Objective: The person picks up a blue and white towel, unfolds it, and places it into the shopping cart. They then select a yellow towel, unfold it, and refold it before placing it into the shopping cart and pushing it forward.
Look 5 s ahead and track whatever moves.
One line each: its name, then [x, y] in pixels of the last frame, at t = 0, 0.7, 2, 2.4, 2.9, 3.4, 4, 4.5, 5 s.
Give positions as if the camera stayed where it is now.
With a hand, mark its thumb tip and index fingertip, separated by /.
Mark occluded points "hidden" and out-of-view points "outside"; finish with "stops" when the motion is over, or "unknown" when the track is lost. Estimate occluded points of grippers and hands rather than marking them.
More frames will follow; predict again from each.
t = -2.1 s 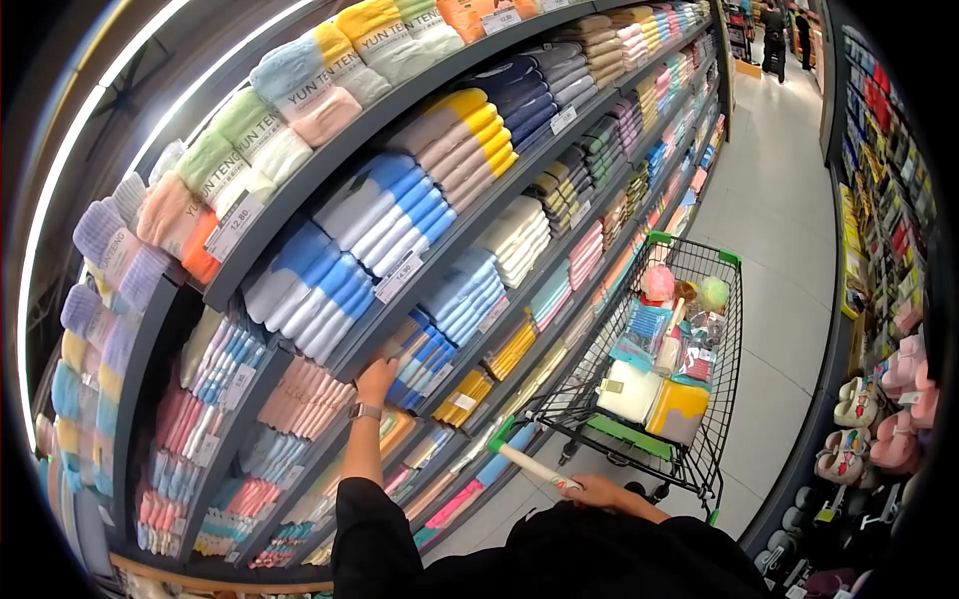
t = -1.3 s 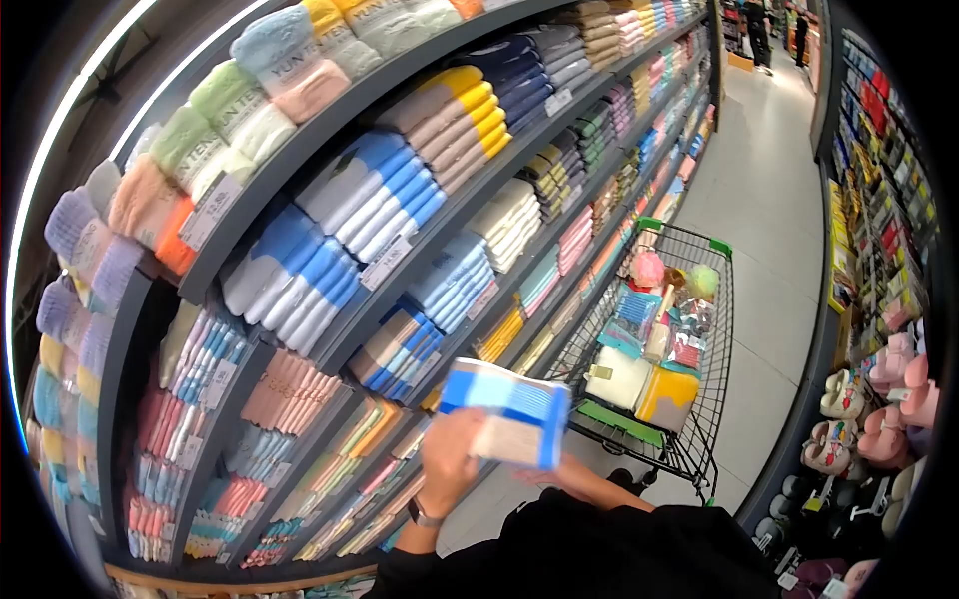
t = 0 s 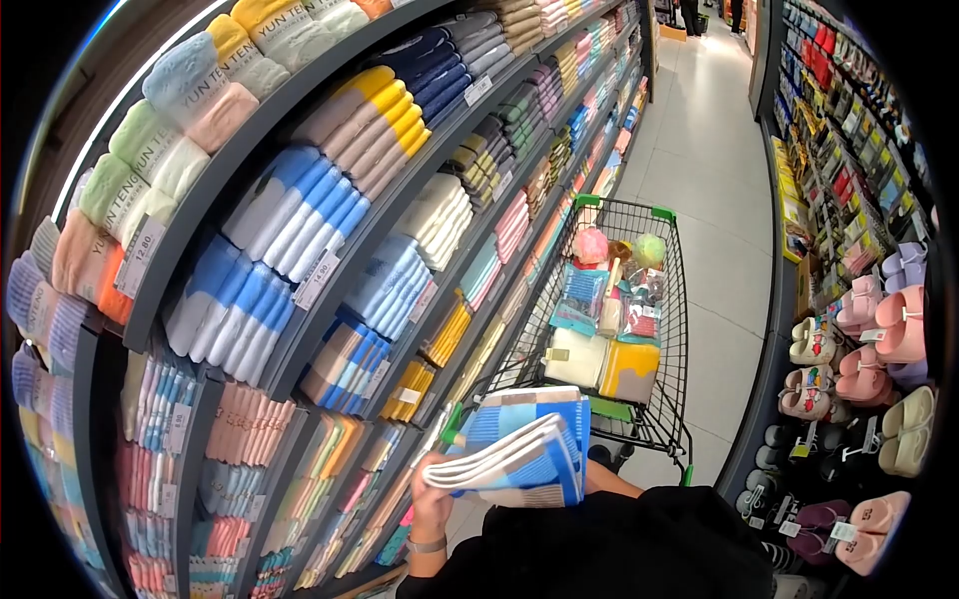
blue, white and beige checked towel: [517, 446] [514, 456] [475, 431] [477, 431] [463, 489] [435, 525] stops
left hand: [449, 482]/[445, 465] [534, 470]/[515, 441] [479, 450]/[474, 434] [395, 448]/[392, 435] [369, 448]/[374, 439] [366, 462]/[372, 457] [364, 461]/[372, 458] [363, 462]/[374, 461] [370, 462]/[382, 462]

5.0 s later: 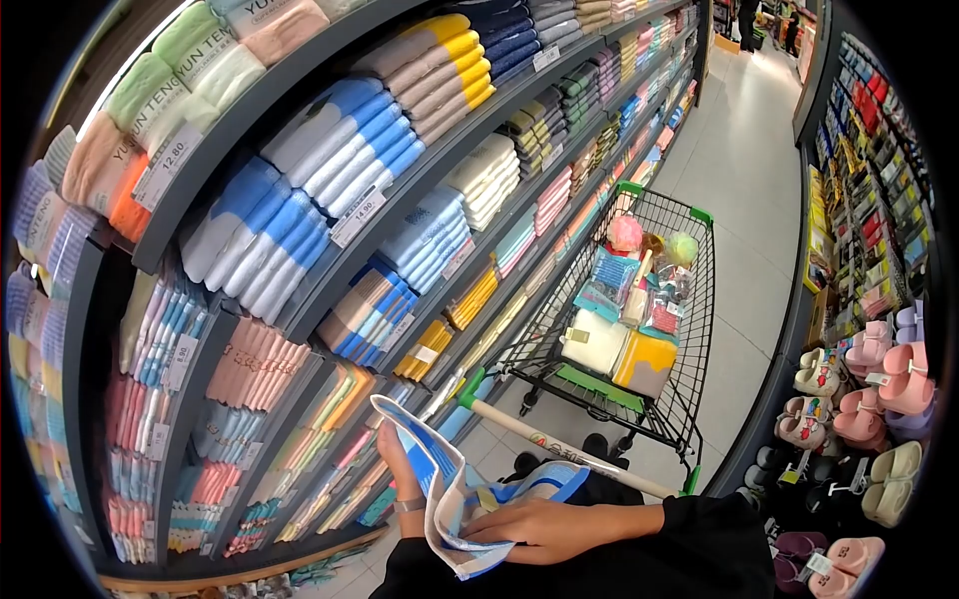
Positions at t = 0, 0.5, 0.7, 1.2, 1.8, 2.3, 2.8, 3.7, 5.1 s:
blue, white and beige checked towel: [457, 491] [462, 492] [462, 493] [464, 472] [528, 435] [531, 427] [509, 407] [482, 427] [511, 420]
left hand: [384, 419]/[396, 421] [389, 420]/[404, 422] [390, 421]/[405, 423] [390, 422]/[406, 424] [455, 438]/[477, 432] [461, 456]/[469, 459] [519, 447]/[492, 416] [474, 442]/[476, 429] [384, 459]/[387, 457]
right hand: [497, 555]/[469, 539] [503, 557]/[474, 538] [503, 557]/[475, 539] [507, 526]/[493, 509] [557, 427]/[536, 423] [554, 410]/[534, 408] [509, 427]/[502, 414] [480, 439]/[476, 411] [614, 337]/[604, 337]

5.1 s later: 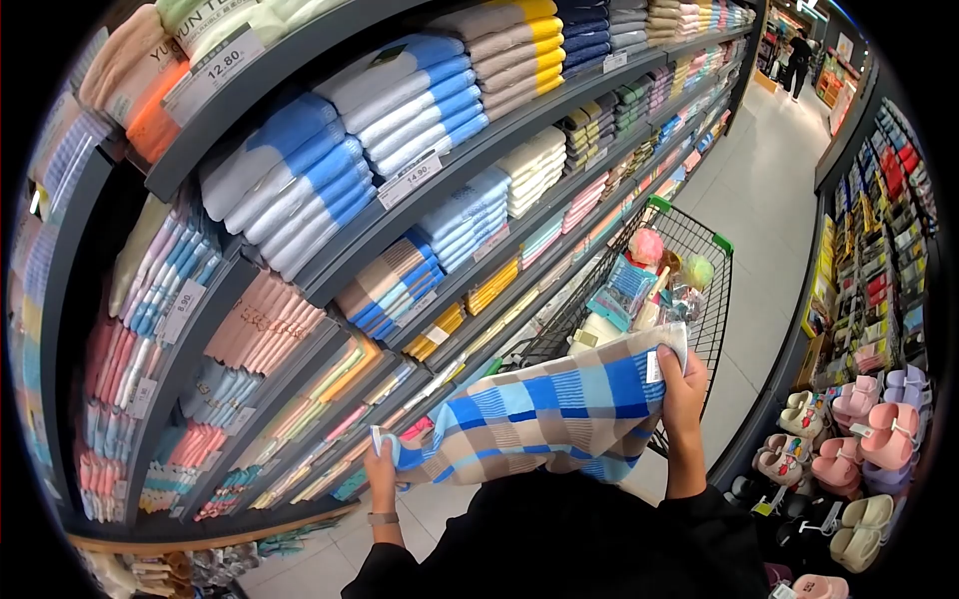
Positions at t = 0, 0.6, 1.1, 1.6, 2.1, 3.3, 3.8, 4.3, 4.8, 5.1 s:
blue, white and beige checked towel: [536, 416] [540, 416] [542, 420] [539, 415] [497, 438] [495, 427] [477, 423] [476, 437] [484, 476] [518, 488]
left hand: [385, 440]/[388, 438] [386, 450]/[388, 450] [354, 465]/[356, 461] [333, 460]/[339, 455] [316, 431]/[330, 420] [497, 431]/[493, 414] [514, 445]/[503, 419] [448, 467]/[453, 457] [465, 481]/[473, 462] [486, 489]/[484, 477]
right hand: [661, 349]/[650, 347] [669, 337]/[660, 329] [693, 315]/[688, 305] [695, 313]/[692, 298] [644, 327]/[632, 331] [509, 412]/[492, 414] [500, 419]/[488, 430] [519, 405]/[505, 403] [498, 461]/[491, 458] [548, 461]/[537, 459]

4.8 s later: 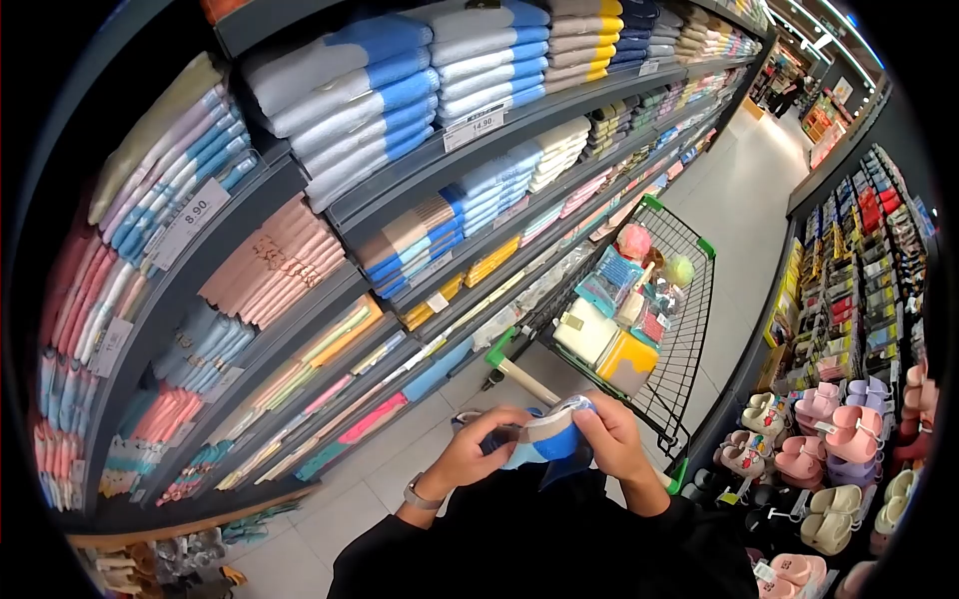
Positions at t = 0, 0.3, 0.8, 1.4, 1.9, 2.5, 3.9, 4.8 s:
blue, white and beige checked towel: [547, 434] [585, 443] [642, 450] [623, 457] [566, 459] [581, 514] [543, 510] [497, 470]
left hand: [515, 445]/[525, 423] [542, 451]/[542, 437] [613, 498]/[601, 485] [583, 521]/[576, 502] [427, 509]/[420, 510] [321, 586]/[321, 591] [367, 549]/[355, 543] [534, 501]/[530, 463]
right hand: [576, 413]/[562, 412] [626, 409]/[608, 411] [692, 402]/[676, 406] [683, 414]/[665, 421] [670, 354]/[657, 359] [719, 382]/[699, 375] [683, 392]/[663, 393] [540, 453]/[524, 449]

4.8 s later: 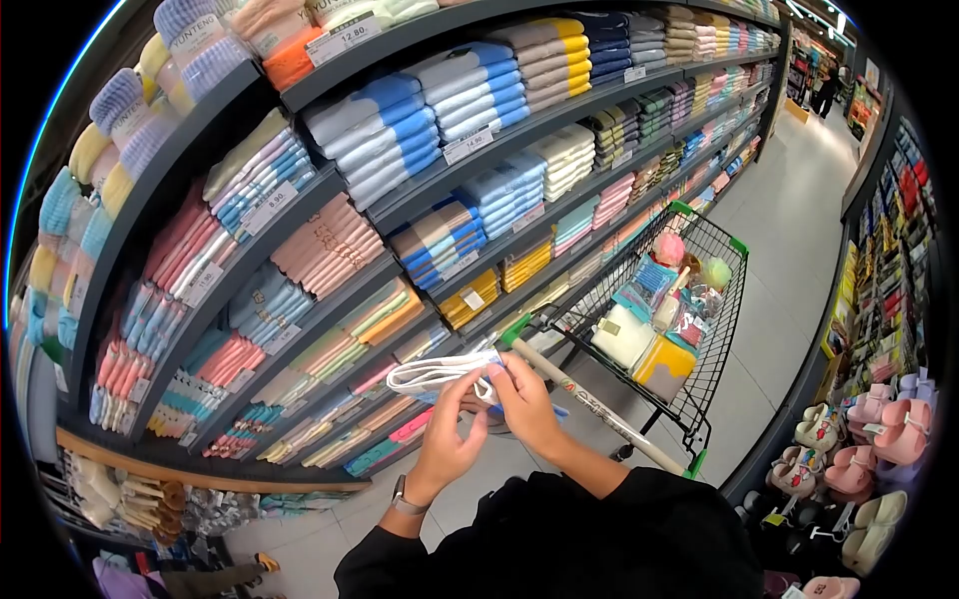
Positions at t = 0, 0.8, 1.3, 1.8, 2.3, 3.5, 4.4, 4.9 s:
blue, white and beige checked towel: [453, 377] [471, 407] [476, 394] [467, 409] [477, 398] [482, 418] [475, 426] [492, 442]
left hand: [486, 416]/[478, 372] [469, 400]/[462, 392] [452, 422]/[442, 413] [414, 418]/[410, 409] [473, 398]/[462, 391] [481, 421]/[474, 404] [448, 429]/[457, 409] [460, 432]/[471, 412]
right hand: [490, 369]/[482, 369] [477, 400]/[470, 392] [505, 376]/[498, 370] [500, 379]/[496, 376] [490, 386]/[485, 378] [491, 441]/[494, 442] [533, 424]/[530, 402] [516, 460]/[516, 449]

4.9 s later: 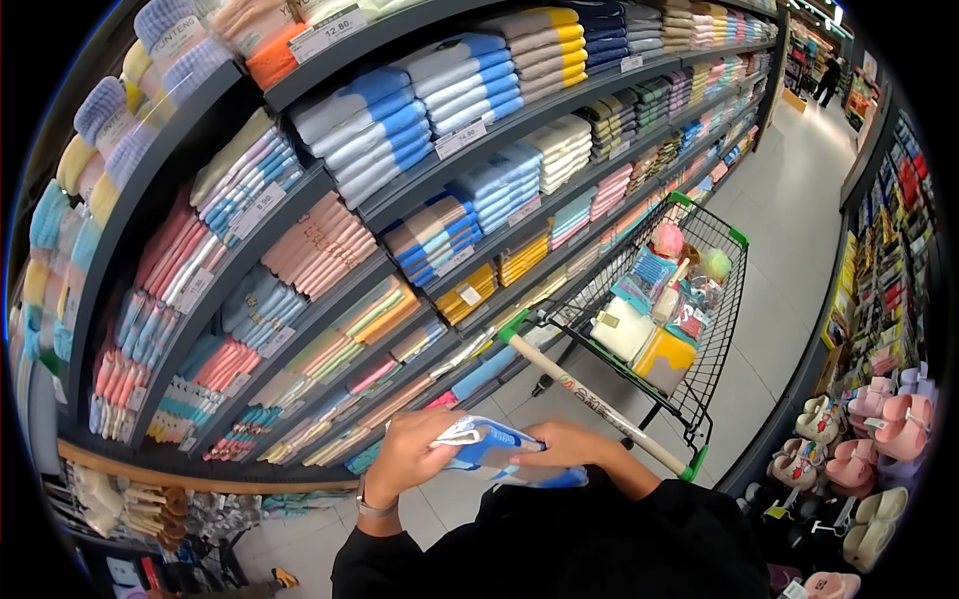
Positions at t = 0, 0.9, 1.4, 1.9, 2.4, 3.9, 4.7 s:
blue, white and beige checked towel: [490, 446] [493, 449] [505, 443] [505, 424] [482, 427] [460, 424] [464, 435]
left hand: [456, 438]/[468, 418] [463, 447]/[474, 422] [528, 497]/[551, 480] [423, 435]/[426, 420] [415, 412]/[424, 395] [410, 409]/[416, 395] [403, 419]/[430, 404]
right hand: [515, 463]/[515, 451] [536, 426]/[527, 419] [528, 450]/[512, 447] [507, 440]/[494, 434] [516, 434]/[506, 427] [527, 427]/[506, 392] [506, 426]/[496, 395]

